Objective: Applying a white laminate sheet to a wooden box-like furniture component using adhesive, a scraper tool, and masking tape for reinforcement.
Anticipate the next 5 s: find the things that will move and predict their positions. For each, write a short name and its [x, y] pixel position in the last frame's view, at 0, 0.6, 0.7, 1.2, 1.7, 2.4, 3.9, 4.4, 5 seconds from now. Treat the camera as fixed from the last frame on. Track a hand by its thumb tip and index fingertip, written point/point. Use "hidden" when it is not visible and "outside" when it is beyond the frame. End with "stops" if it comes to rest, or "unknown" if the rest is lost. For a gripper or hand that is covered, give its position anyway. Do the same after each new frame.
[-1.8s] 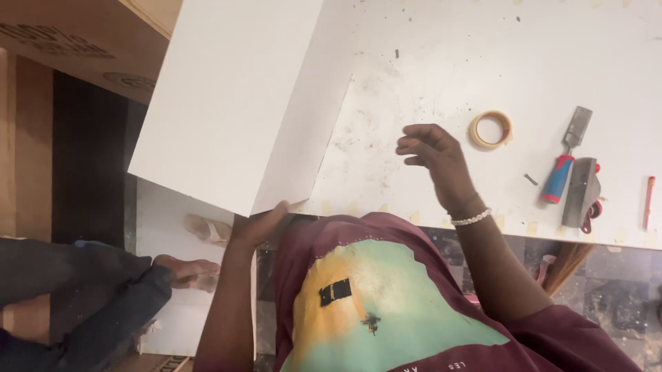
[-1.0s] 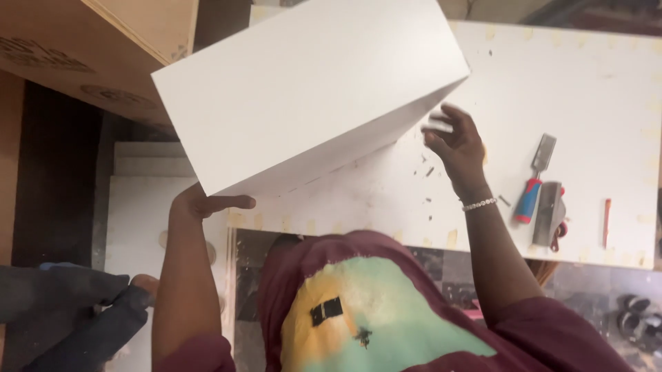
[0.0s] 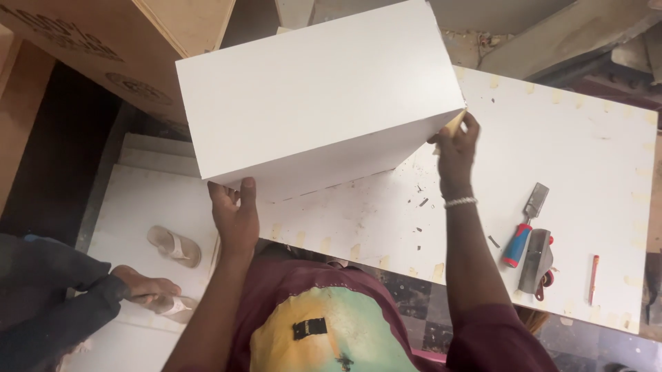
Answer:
white laminated wooden box: [323, 119] [301, 121] [292, 125] [331, 125] stops
white laminate sheet: [319, 88] [303, 96] [294, 102] [289, 125] [323, 125] [329, 120] [336, 130] [323, 122] [323, 122]
masking tape roll: [451, 126] [351, 231] [318, 242] [395, 218] [416, 223] stops
left hand: [256, 181]/[231, 164] [179, 58]/[193, 45] [186, 50]/[204, 33] [153, 96]/[125, 66] [332, 237]/[306, 191] [330, 214]/[316, 192] [286, 223]/[301, 189] [216, 280]/[261, 187] outside/[246, 248]
right hand: [443, 130]/[461, 115] [349, 231]/[366, 215] [318, 246]/[335, 227] [383, 232]/[398, 213] [396, 196]/[399, 156] [400, 166]/[402, 158] [324, 251]/[348, 202] [267, 342]/[278, 255] outside/[317, 263]

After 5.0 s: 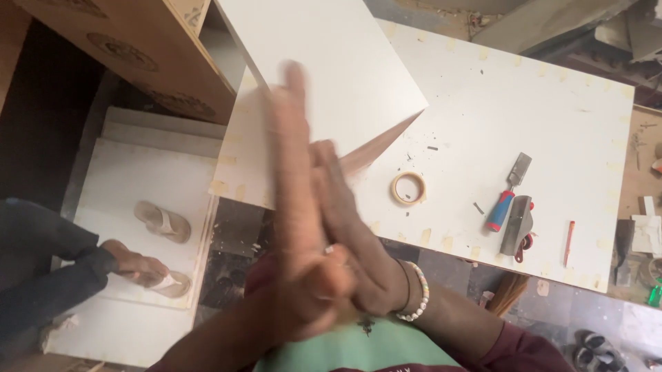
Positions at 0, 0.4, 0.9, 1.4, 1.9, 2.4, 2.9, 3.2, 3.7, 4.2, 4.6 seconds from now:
white laminate sheet: [323, 57] [323, 57] [355, 63] [350, 60] [338, 46] [341, 43] [343, 34] [348, 32] [330, 41] outside [357, 40]
left hand: [330, 260]/[292, 110] [449, 275]/[414, 139] [369, 165]/[366, 155] [362, 167]/[364, 158] [344, 133]/[330, 110] outside outside outside outside [219, 128]/outside [337, 134]/[326, 108]
right hand: [344, 262]/[345, 160] [452, 282]/[435, 125] [436, 129]/[434, 116] [434, 123]/[436, 122] [435, 124]/[433, 122] [429, 138]/[428, 117] [437, 134]/[439, 114] [440, 135]/[444, 110] [438, 146]/[440, 123] [256, 252]/[224, 150] [452, 95]/[458, 78]

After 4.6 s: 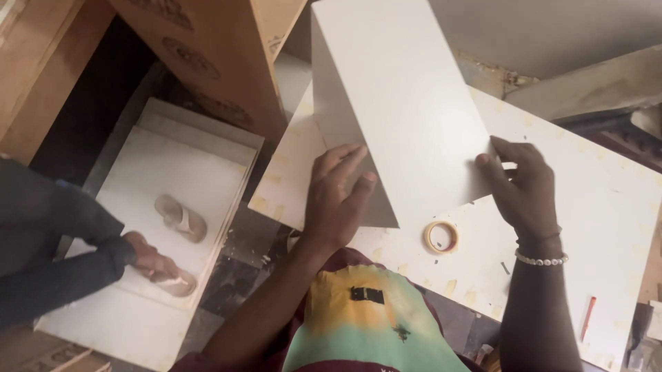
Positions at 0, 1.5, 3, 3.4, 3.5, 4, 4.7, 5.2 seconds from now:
white laminate sheet: [403, 98] [411, 5] [398, 62] [397, 59] [397, 63] [398, 67] [394, 94] [394, 65]
left hand: [371, 176]/[363, 150] outside [355, 88]/[339, 68] [355, 90]/[337, 72] [356, 91]/[338, 72] [359, 95]/[338, 77] [396, 192]/[384, 166] [402, 201]/[386, 157]
right hand: [481, 157]/[488, 143] outside/[659, 52] [486, 123]/[487, 113] [485, 120]/[486, 111] [485, 120]/[485, 111] [485, 124]/[485, 116] [479, 135]/[480, 123] [509, 132]/[524, 105]

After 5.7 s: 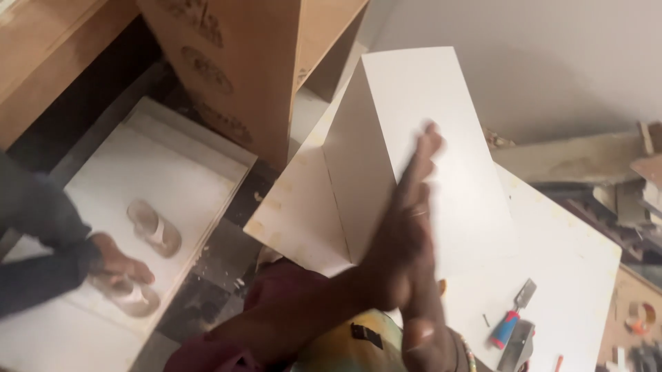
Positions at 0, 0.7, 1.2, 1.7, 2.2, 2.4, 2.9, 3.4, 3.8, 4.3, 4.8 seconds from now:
white laminate sheet: [440, 155] [442, 147] [433, 152] [441, 144] [451, 149] [452, 139] [416, 108] [416, 108] [416, 108] [435, 122] [435, 121]
left hand: [433, 236]/[429, 149] [366, 69]/[359, 46] [370, 51]/[352, 16] [360, 47]/[357, 27] [374, 48]/[370, 33] [376, 52]/[370, 43] unknown
right hand: [472, 287]/[462, 175] [405, 64]/[416, 27] [393, 47]/[406, 32] [423, 31]/[422, 32] [416, 39]/[415, 40] [380, 42]/[375, 40] [243, 131]/[259, 56] [405, 273]/[375, 184] [613, 338]/[522, 204] [471, 189]/[484, 171] [466, 180]/[472, 177]

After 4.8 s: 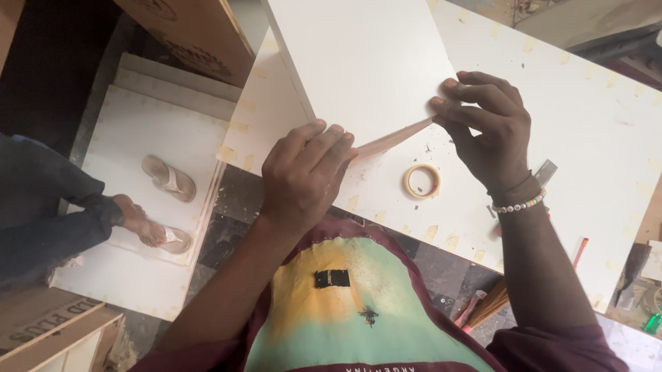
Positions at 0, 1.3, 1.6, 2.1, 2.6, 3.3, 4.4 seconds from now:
white laminate sheet: [364, 54] [369, 64] [363, 74] stops
masking tape roll: [421, 181] [421, 181] [421, 181] [421, 181] [421, 181] [421, 181] [431, 198]
left hand: [350, 152]/[348, 137] [333, 187]/[341, 162] [351, 220]/[356, 178] [502, 333]/[513, 189] [518, 364]/[550, 229] [344, 226]/[344, 230] [414, 239]/[404, 176]
right hand: [433, 115]/[435, 110] [467, 87]/[472, 78] [477, 123]/[513, 86] [635, 299]/[655, 157] outside [442, 174]/[444, 164] [444, 237]/[445, 217]

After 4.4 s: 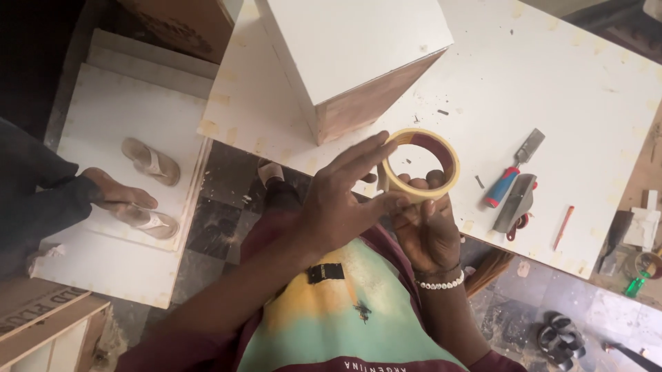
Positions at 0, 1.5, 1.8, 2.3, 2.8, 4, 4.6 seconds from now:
white laminate sheet: [357, 36] [357, 36] [357, 36] [357, 36] [357, 36] [357, 36] [363, 23]
masking tape roll: [420, 164] [342, 178] [337, 168] [326, 171] [324, 177] [377, 139] [464, 70]
strip of masking tape: hidden [334, 139] [332, 118] [322, 112] [313, 105] hidden [331, 98]
left hand: [406, 205]/[393, 139] [345, 105]/[322, 109] [340, 88]/[320, 90] [333, 95]/[312, 75] [331, 117]/[313, 93] [380, 129]/[353, 105] [322, 94]/[305, 73]
right hand: [435, 204]/[434, 184] [351, 164]/[357, 139] [344, 138]/[340, 136] [328, 127]/[327, 129] [325, 128]/[325, 132] [381, 151]/[434, 81] [436, 49]/[446, 36]

